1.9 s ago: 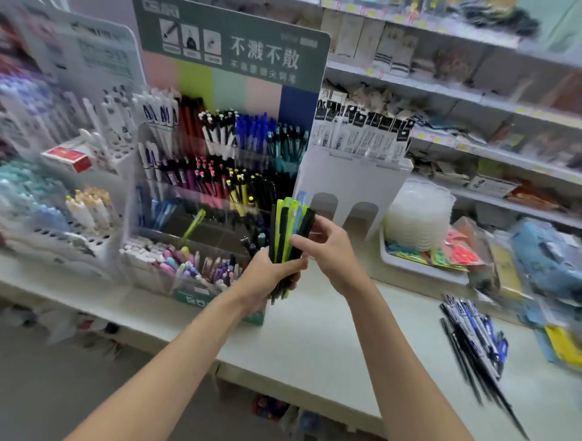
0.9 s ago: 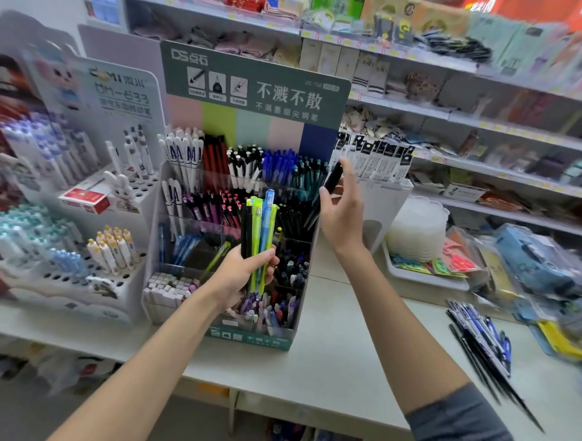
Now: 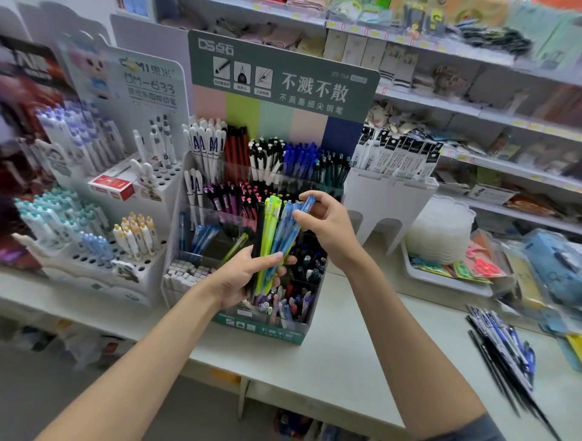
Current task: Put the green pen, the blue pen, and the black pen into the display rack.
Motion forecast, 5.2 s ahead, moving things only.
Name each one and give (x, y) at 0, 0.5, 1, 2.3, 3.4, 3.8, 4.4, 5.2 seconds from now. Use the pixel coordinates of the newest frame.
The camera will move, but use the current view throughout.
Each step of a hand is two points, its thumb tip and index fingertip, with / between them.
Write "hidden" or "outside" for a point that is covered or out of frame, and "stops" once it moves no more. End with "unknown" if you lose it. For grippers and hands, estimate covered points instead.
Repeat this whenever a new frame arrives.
bunch of green, blue and black pens: (267, 241) (235, 262) (187, 239) (133, 216) (180, 223) (178, 224) (193, 230) (190, 218)
light blue pens: (287, 236) (254, 256) (218, 223) (185, 235) (205, 236) stops
lime green pens: hidden hidden hidden (161, 219) (257, 229) (231, 246) stops
lime green pens: hidden hidden hidden hidden (180, 218) (176, 219) (190, 225) (194, 224)
left hand: (284, 257)/(291, 249) (255, 281)/(258, 271) (203, 261)/(203, 260) (151, 236)/(160, 229) (193, 234)/(204, 237) (186, 236)/(196, 241) (199, 241)/(210, 246) (196, 231)/(200, 238)
right hand: (294, 214)/(298, 202) (260, 234)/(264, 215) (229, 201)/(239, 189) (185, 229)/(199, 214) (267, 211)/(282, 196) (231, 235)/(244, 216) (211, 212)/(231, 191) (211, 202)/(223, 185)

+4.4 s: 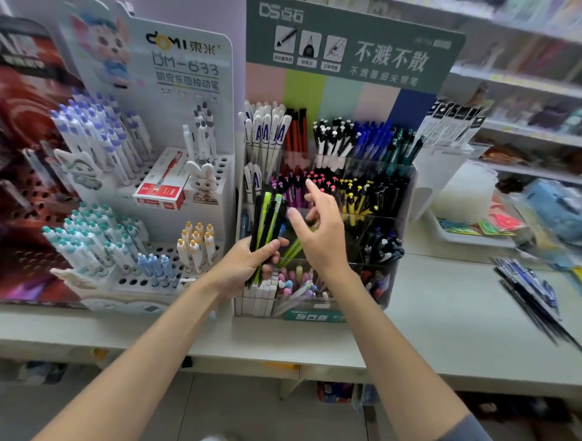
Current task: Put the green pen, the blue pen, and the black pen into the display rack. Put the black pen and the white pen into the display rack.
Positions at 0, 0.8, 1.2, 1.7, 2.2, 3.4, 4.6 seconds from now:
bunch of green, blue and black pens: (267, 232) (270, 220) (266, 227) (254, 230) (251, 232) (450, 161) hidden
lime green pens: (268, 227) (283, 227) (276, 230) (296, 222) (299, 237) hidden (314, 242)
left hand: (279, 243)/(287, 246) (281, 233)/(284, 240) (281, 240)/(291, 240) (271, 248)/(280, 245) (254, 241)/(265, 246) (333, 195)/(344, 198) (467, 273)/(477, 277)
right hand: (292, 209)/(306, 183) (291, 199)/(296, 178) (283, 205)/(289, 200) (319, 197)/(321, 188) (305, 225)/(305, 213) (459, 136)/(471, 131) (528, 311)/(519, 301)

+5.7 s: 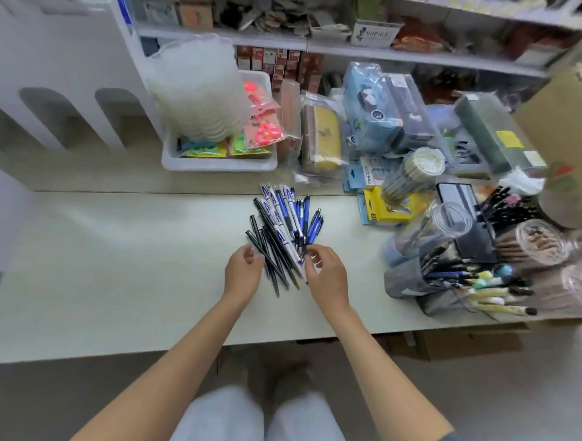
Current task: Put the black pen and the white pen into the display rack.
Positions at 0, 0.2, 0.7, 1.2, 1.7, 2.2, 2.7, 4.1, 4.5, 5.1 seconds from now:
bunch of slim black pens: (272, 255) (270, 241) (269, 238) (269, 234) (241, 224) (189, 188) (77, 233) outside outside outside
white pens with blue clips: (284, 238) (284, 238) (284, 238) (278, 216) (237, 198) (184, 174) (63, 204) outside outside outside
slim black pen: hidden hidden hidden hidden hidden (168, 200) hidden hidden hidden (206, 228)
left hand: (261, 254)/(253, 247) (291, 241)/(251, 234) (279, 238)/(265, 242) (272, 237)/(264, 238) (252, 209)/(251, 210) (218, 195)/(216, 183) (119, 224)/(128, 239) outside outside outside
right hand: (308, 259)/(307, 250) (319, 260)/(318, 247) (326, 256)/(320, 243) (326, 258)/(319, 243) (299, 234)/(293, 223) (229, 198)/(203, 196) (79, 206)/(89, 157) outside outside outside

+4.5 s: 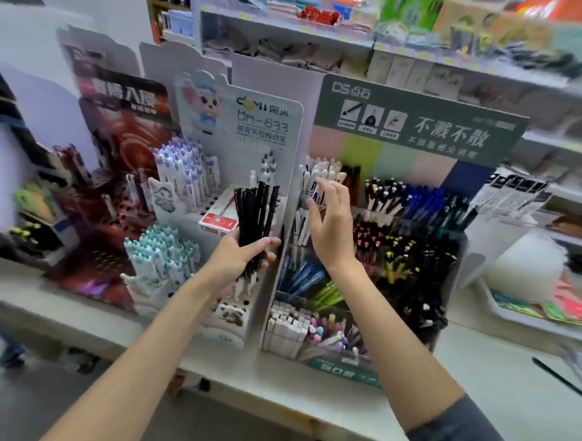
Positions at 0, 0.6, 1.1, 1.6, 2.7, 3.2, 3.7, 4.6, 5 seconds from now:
bunch of slim black pens: (255, 225) (303, 236) (367, 249) (375, 239) (388, 238) (389, 245) (390, 243) (476, 230) (438, 246)
white pens with blue clips: (314, 195) (323, 188) stops
left hand: (267, 240)/(272, 237) (312, 259)/(320, 256) (394, 265)/(408, 264) (411, 257)/(421, 257) (420, 246)/(417, 259) (416, 262)/(417, 264) (417, 257)/(425, 263) (412, 244)/(414, 240) (414, 246)/(417, 241)
right hand: (314, 203)/(321, 182) (311, 226)/(331, 191) (484, 239)/(505, 222) (442, 251)/(452, 236) (463, 243)/(480, 222) (512, 224)/(539, 211) (444, 250)/(444, 241) (502, 211)/(512, 195) (452, 247)/(464, 229)

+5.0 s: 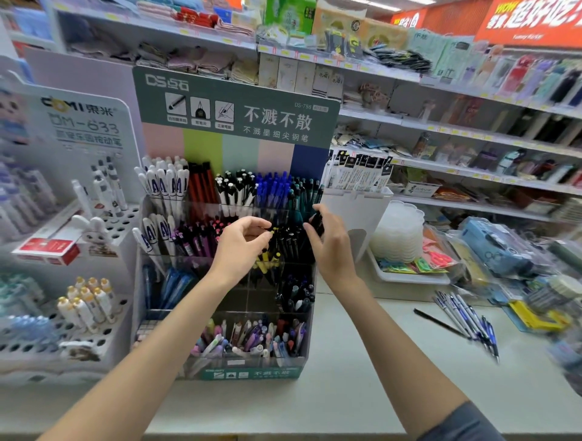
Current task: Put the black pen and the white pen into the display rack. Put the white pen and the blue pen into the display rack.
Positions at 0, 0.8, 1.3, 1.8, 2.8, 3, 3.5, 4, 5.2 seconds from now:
bunch of slim black pens: (307, 229) (296, 246) stops
slim black pen: (439, 323) (439, 323) (439, 323) (439, 323) (443, 306) (443, 309) (448, 332) (453, 358) hidden
bunch of blue and white pens: (468, 319) (468, 319) (468, 319) (468, 319) (464, 311) (460, 312) (454, 312) (448, 316) (480, 315)
left hand: (268, 233)/(270, 227) (259, 240)/(264, 236) (368, 275)/(373, 270) (458, 336)/(456, 330) (487, 322)/(443, 302) (471, 322)/(438, 305) (464, 324)/(448, 326) (456, 325)/(449, 327) (485, 325)/(477, 323)
right hand: (306, 227)/(314, 209) (284, 249)/(304, 212) (428, 319)/(431, 301) (522, 363)/(517, 351) (508, 339)/(496, 325) (509, 341)/(497, 327) (504, 339)/(493, 325) (502, 336)/(491, 323) (483, 303)/(463, 259)

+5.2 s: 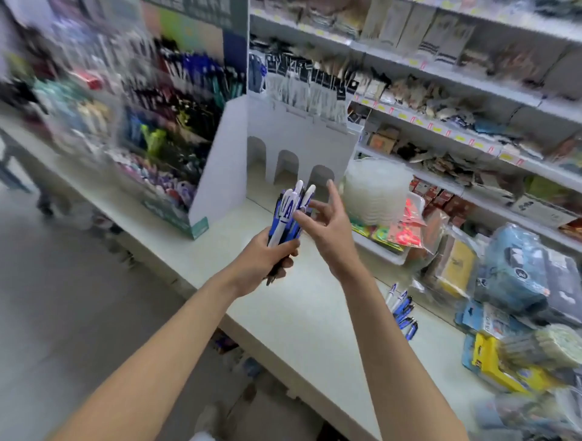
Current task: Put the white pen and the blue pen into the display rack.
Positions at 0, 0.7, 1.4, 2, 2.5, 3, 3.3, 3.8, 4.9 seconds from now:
bunch of blue and white pens: (287, 223) (111, 117) (105, 67) (77, 54) (74, 55) (58, 49) (71, 53) (80, 45) (120, 95)
white pens with blue clips: hidden hidden (141, 71) (133, 54) (140, 92) stops
blue pen with black grip: hidden hidden hidden (107, 66) (100, 69) (84, 64) (95, 67) (111, 60) (168, 134)
left hand: (299, 242)/(297, 239) (141, 149)/(145, 137) (139, 99)/(137, 89) (97, 78)/(100, 84) (96, 77)/(100, 78) (82, 73)/(88, 72) (93, 78)/(99, 80) (108, 64)/(116, 67) (135, 113)/(141, 119)
right hand: (295, 213)/(326, 182) (104, 116)/(128, 83) (121, 63)/(131, 38) (134, 38)/(140, 28) (136, 87)/(145, 77) (141, 103)/(143, 100) (131, 69)/(133, 65) (102, 79)/(101, 71) (172, 127)/(176, 123)

